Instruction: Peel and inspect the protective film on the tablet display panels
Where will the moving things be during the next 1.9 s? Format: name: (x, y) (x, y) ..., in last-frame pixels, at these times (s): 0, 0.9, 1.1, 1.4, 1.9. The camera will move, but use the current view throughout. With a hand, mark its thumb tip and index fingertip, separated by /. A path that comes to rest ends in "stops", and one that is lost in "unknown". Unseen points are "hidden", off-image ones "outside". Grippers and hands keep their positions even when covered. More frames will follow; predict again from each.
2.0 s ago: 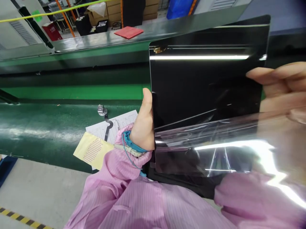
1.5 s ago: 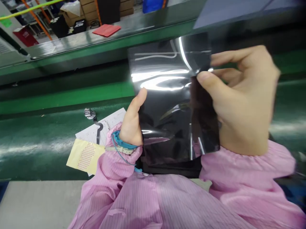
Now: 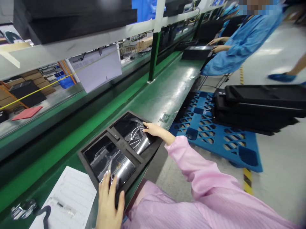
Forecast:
black tablet display panel: (134, 132) (102, 146) (88, 146) (72, 148) (72, 148)
clear protective film: (135, 134) (103, 146) (88, 146) (72, 148) (72, 148)
black two-compartment foam tray: (122, 149) (107, 147) (90, 148) (68, 153) (68, 153)
left hand: (118, 192)/(116, 176) (110, 216)/(102, 204) (112, 215)/(103, 203) (113, 216)/(104, 204) (109, 218)/(104, 206)
right hand: (139, 129)/(140, 126) (126, 158)/(126, 151) (107, 152)/(109, 145) (84, 157)/(83, 150) (86, 174)/(85, 174)

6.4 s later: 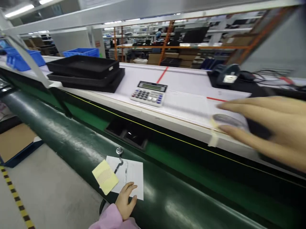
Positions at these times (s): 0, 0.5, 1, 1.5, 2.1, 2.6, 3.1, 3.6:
empty black foam tray: (84, 66) (80, 70) (113, 60) outside outside outside outside outside
left hand: (134, 197)/(137, 188) (103, 181)/(107, 177) (112, 183)/(120, 182) (140, 165)/(151, 157) outside/(267, 101) outside/(282, 85) outside/(271, 83) (239, 177)/(222, 150)

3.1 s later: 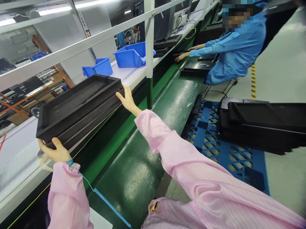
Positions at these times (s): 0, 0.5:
left hand: (57, 137)/(41, 139) (96, 165)/(84, 161)
right hand: (116, 92)/(121, 84) (136, 136)/(140, 132)

